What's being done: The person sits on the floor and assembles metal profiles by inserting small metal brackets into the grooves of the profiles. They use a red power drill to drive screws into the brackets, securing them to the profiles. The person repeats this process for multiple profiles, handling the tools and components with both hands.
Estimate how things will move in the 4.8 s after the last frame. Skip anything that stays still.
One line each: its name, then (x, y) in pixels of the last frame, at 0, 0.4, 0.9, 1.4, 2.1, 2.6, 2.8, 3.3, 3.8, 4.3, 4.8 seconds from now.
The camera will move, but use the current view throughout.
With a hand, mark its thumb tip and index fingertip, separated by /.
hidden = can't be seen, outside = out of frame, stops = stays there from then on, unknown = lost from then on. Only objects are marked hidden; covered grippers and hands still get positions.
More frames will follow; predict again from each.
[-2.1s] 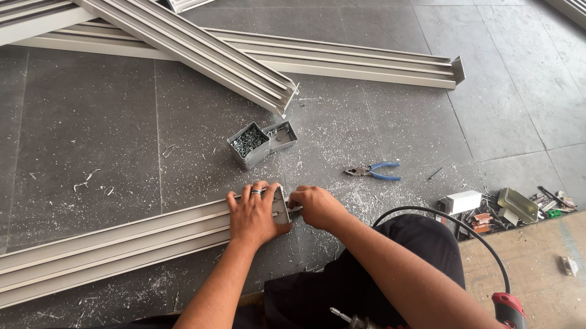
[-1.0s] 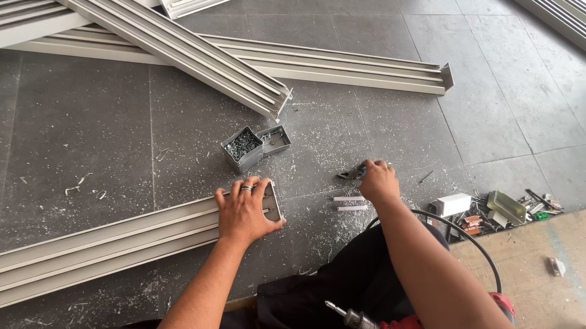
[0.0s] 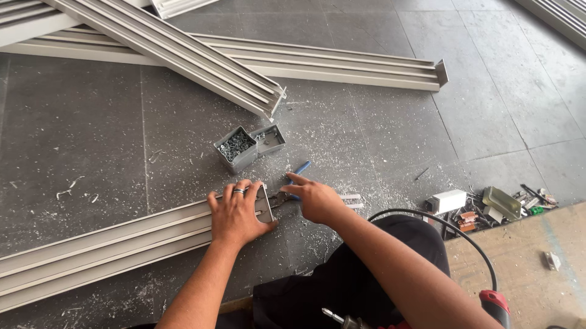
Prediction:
right hand: (312, 203)/(283, 190) (295, 204)/(277, 193) (291, 204)/(277, 191) (275, 210)/(269, 199) (281, 163)/(276, 159) (266, 138)/(266, 135) (277, 142)/(280, 139) (317, 275)/(309, 277) (317, 300)/(314, 306) outside outside/(389, 300)

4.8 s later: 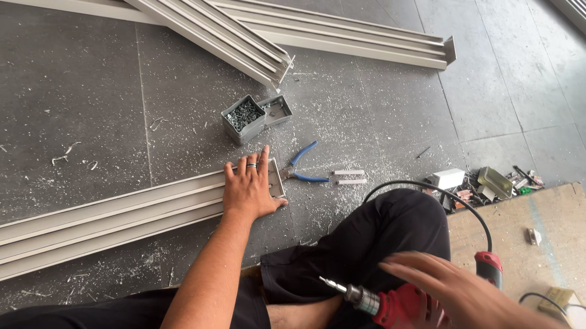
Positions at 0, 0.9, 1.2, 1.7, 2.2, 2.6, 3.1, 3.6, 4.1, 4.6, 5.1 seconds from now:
red power drill: (410, 307) (387, 225) (299, 188) (260, 181) (248, 183) (236, 183) (244, 182) (241, 176) (249, 177) (245, 175) (236, 167)
small metal screw: (322, 279) (297, 192) (264, 185) hidden hidden hidden hidden hidden hidden hidden hidden
left hand: (285, 206)/(265, 146) (288, 201)/(271, 155) (287, 201)/(272, 153) stops
right hand: (417, 316)/(392, 271) (409, 255)/(392, 207) (341, 219)/(326, 167) (321, 211)/(307, 162) (318, 212)/(304, 168) (323, 216)/(293, 172) (323, 215)/(297, 169) (322, 208)/(283, 175) (343, 217)/(297, 189) (340, 210)/(288, 184) (336, 197)/(282, 181)

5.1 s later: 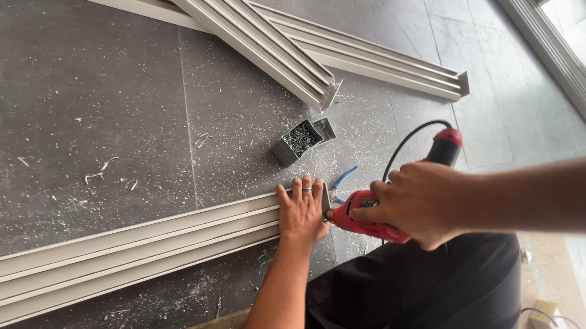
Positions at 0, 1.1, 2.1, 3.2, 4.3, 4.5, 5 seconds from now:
red power drill: (375, 215) (399, 214) (417, 167) (392, 195) (421, 202) (428, 201) (423, 186)
small metal screw: hidden hidden hidden (290, 155) (297, 182) (306, 182) (340, 185)
left hand: (324, 228)/(316, 178) (327, 223)/(302, 170) (288, 113)/(284, 115) (283, 155)/(287, 151) (292, 177)/(295, 181) (303, 180)/(308, 183) (325, 219)/(307, 160)
right hand: (419, 233)/(355, 214) (401, 214)/(390, 209) (443, 165)/(403, 160) (426, 209)/(391, 191) (444, 231)/(407, 182) (449, 229)/(415, 178) (440, 208)/(409, 165)

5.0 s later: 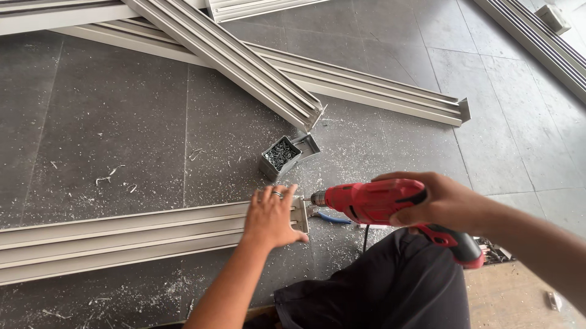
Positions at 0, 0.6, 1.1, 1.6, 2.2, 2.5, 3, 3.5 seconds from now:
red power drill: (379, 203) (338, 194) (354, 200) (356, 203) (366, 206) (361, 205) (366, 205) (361, 204)
left hand: (306, 237)/(291, 181) (301, 242)/(298, 192) (310, 240)/(296, 181) (293, 212)/(298, 185) (304, 203)/(298, 199) stops
right hand: (390, 223)/(370, 184) (344, 218)/(334, 180) (364, 226)/(352, 183) (358, 232)/(348, 185) (369, 230)/(359, 186) (367, 231)/(356, 184) (373, 232)/(360, 185) (373, 233)/(355, 183)

